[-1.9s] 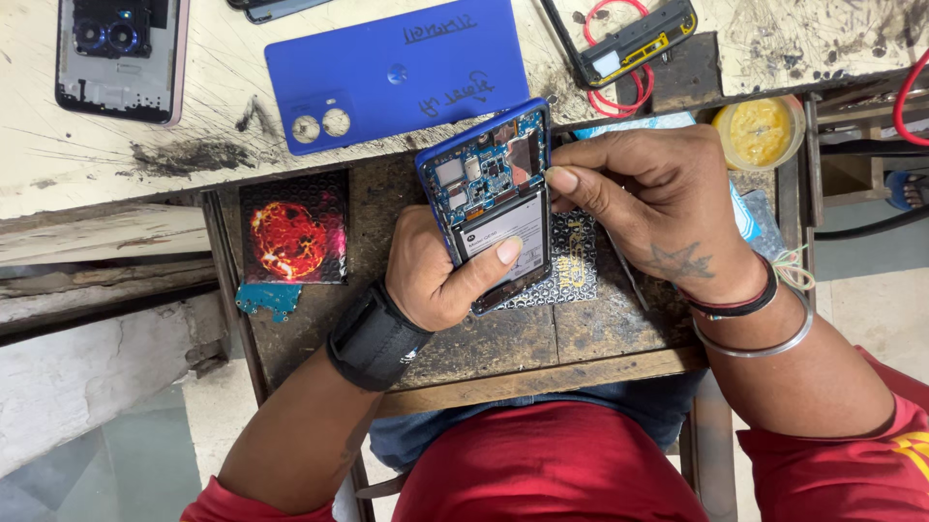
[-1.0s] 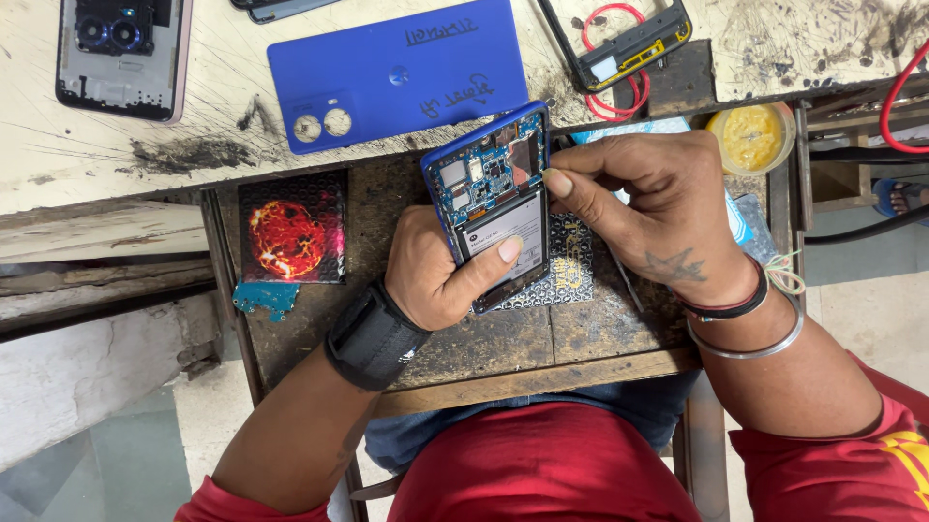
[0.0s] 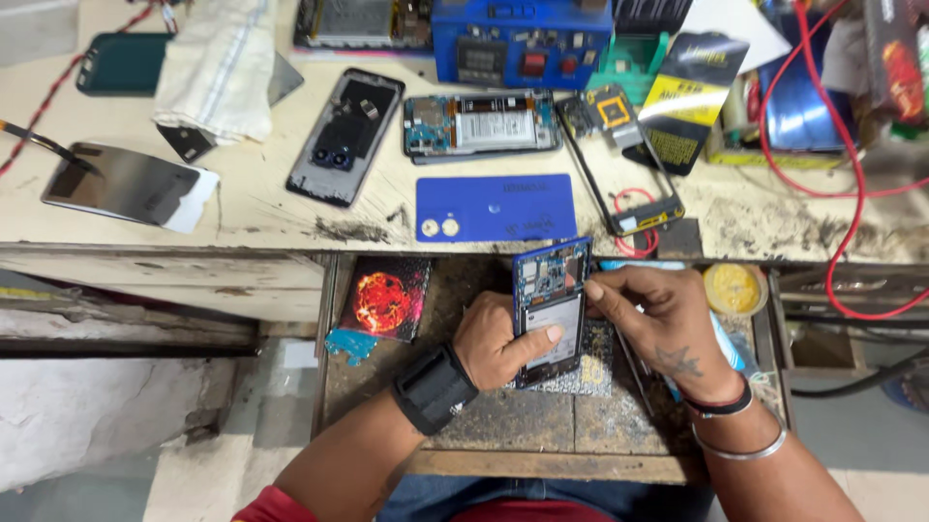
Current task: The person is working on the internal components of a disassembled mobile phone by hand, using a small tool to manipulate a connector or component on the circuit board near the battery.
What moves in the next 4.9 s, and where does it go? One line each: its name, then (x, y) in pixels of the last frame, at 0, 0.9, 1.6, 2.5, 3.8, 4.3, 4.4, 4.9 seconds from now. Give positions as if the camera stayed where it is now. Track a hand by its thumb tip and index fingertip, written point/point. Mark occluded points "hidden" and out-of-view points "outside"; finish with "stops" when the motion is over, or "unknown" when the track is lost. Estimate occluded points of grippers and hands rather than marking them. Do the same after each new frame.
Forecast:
opened blue phone with exposed circuit board and battery: (550, 312) (546, 314) (548, 314) (550, 306) (565, 305) (569, 309) stops
left hand: (559, 331)/(569, 291) (555, 340)/(565, 317) (557, 328)/(566, 320) (565, 295)/(573, 266) (576, 329)/(589, 304) (580, 333)/(590, 303) stops
right hand: (591, 291)/(589, 290) (589, 282)/(577, 283) (591, 281)/(572, 282) (613, 306)/(599, 293) (610, 290)/(594, 282) (613, 296)/(602, 289) stops

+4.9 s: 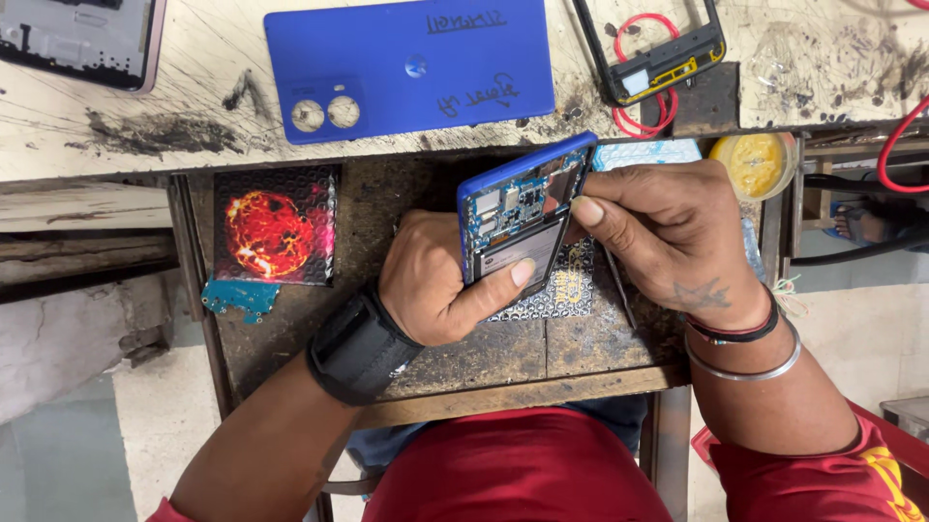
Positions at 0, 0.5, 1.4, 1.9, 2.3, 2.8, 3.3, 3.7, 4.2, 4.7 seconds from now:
opened blue phone with exposed circuit board and battery: (521, 225) (537, 207) (540, 206) (541, 207) (544, 206) (542, 206) (541, 206) (539, 204) stops
left hand: (529, 266)/(543, 222) (529, 260)/(525, 247) (529, 259)/(522, 246) (528, 260)/(524, 241) (528, 257)/(524, 241) (530, 257)/(525, 241) (529, 258)/(521, 245) (528, 256)/(527, 237) (527, 255)/(519, 251) (527, 257)/(519, 250)

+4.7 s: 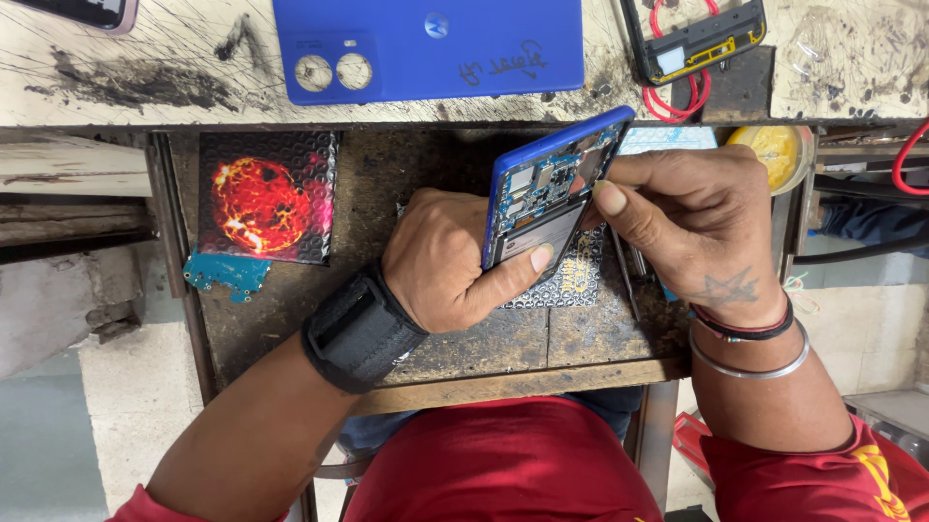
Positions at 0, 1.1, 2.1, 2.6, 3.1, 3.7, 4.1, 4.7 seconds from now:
opened blue phone with exposed circuit board and battery: (549, 197) (542, 204) (537, 207) (537, 208) (534, 206) (527, 215) (525, 223) (531, 215)
left hand: (544, 255)/(533, 247) (538, 254)/(538, 243) (534, 255)/(547, 226) (535, 255)/(539, 232) (532, 255)/(525, 247) (529, 263)/(526, 251) (541, 249)/(543, 229) (531, 228)/(551, 188)
right hand: (603, 189)/(592, 181) (594, 189)/(584, 174) (596, 182)/(582, 189) (595, 175)/(581, 183) (591, 172)/(577, 180) (582, 183)/(568, 183) (590, 177)/(563, 185) (612, 169)/(588, 191)

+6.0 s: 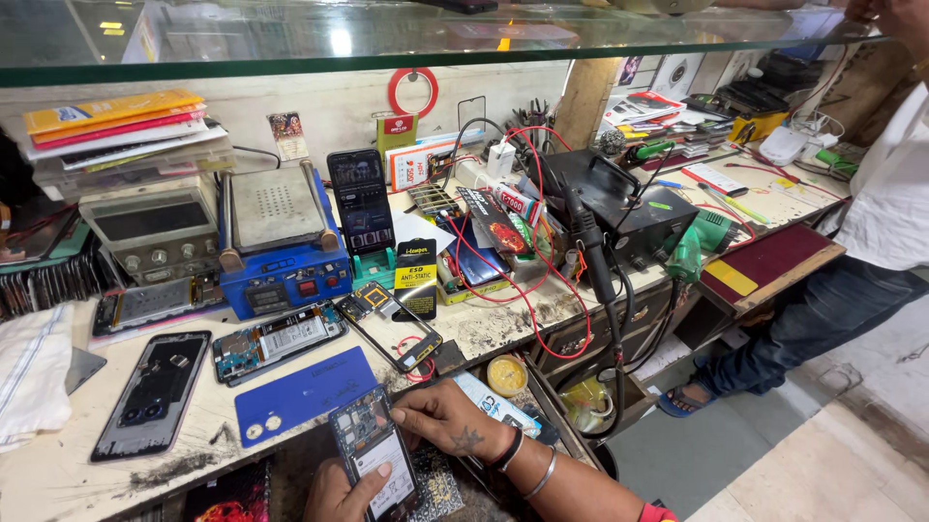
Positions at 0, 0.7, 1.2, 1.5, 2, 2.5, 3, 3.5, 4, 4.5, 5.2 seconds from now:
left hand: (384, 464)/(392, 452) (385, 460)/(393, 456) (382, 464)/(387, 427) (384, 465)/(390, 456) (378, 467)/(378, 442) (377, 458)/(387, 439) (375, 453)/(386, 442) (377, 455)/(387, 438) (378, 453)/(388, 446) stops
right hand: (397, 416)/(391, 424) (398, 409)/(393, 419) (396, 415)/(391, 425) (396, 412)/(389, 423) (395, 421)/(385, 423) (393, 448)/(390, 446) (391, 458)/(396, 455) stops

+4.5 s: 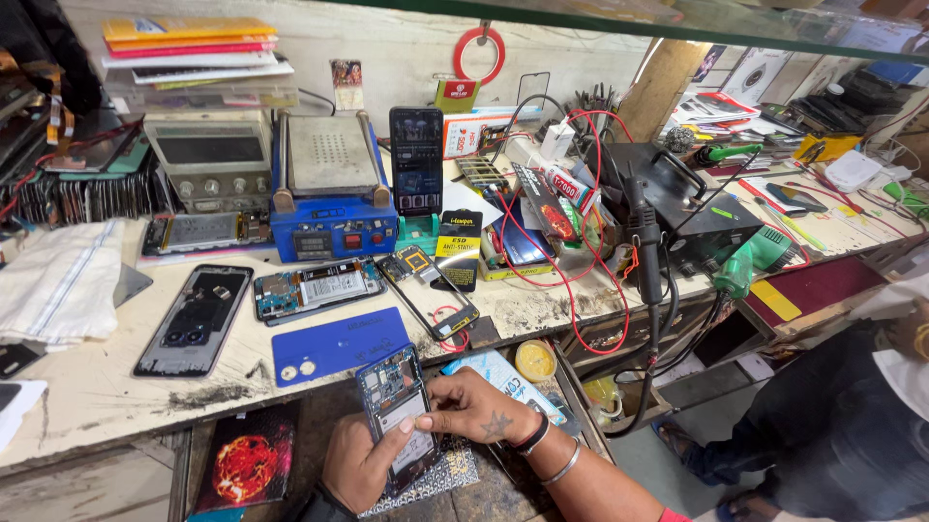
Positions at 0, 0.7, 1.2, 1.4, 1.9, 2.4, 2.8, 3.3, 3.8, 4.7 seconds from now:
left hand: (406, 420)/(415, 415) (406, 421)/(413, 417) (399, 417)/(410, 421) (397, 413)/(410, 422) (390, 413)/(401, 427) (388, 408)/(402, 413) (389, 408)/(402, 414) (388, 412)/(403, 416) (387, 414)/(398, 424) (386, 413)/(386, 437)
right hand: (421, 425)/(425, 422) (419, 425)/(420, 420) (419, 433)/(414, 424) (418, 435)/(409, 423) (423, 427)/(414, 424) (421, 436)/(407, 424) (417, 441)/(401, 428) (416, 445)/(399, 431) (414, 447)/(398, 433) (407, 447)/(392, 437)

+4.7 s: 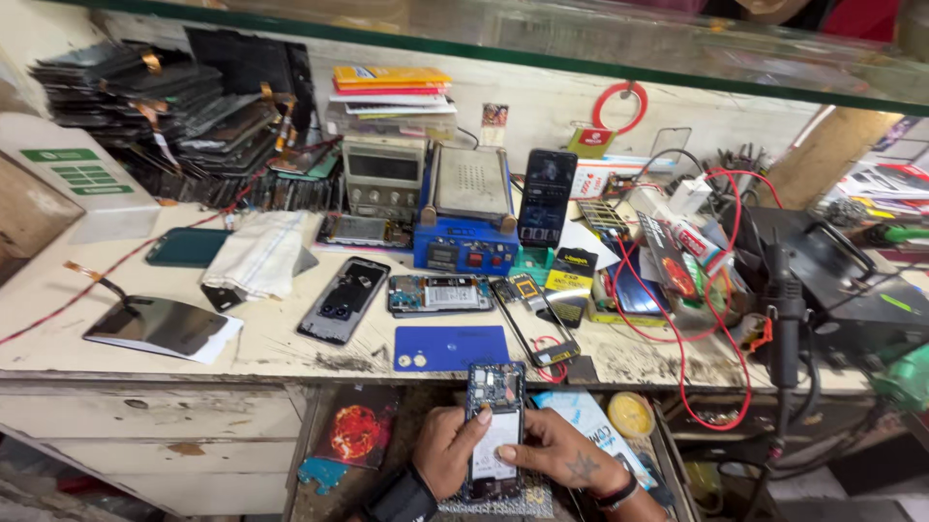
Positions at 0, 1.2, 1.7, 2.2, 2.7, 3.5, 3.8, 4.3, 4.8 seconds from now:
left hand: (486, 415)/(481, 438) (482, 400)/(492, 399) (472, 400)/(483, 397) (474, 405)/(483, 404) (473, 410)/(482, 397) (471, 411)/(478, 412) (473, 408)/(478, 414) (474, 406)/(479, 412) (471, 404)/(479, 397)
right hand: (500, 453)/(486, 441) (514, 429)/(498, 422) (508, 431)/(494, 419) (510, 437)/(498, 424) (508, 443)/(499, 430) (503, 448)/(497, 427) (503, 449)/(499, 433) (505, 439)/(497, 412) (506, 435)/(502, 426)

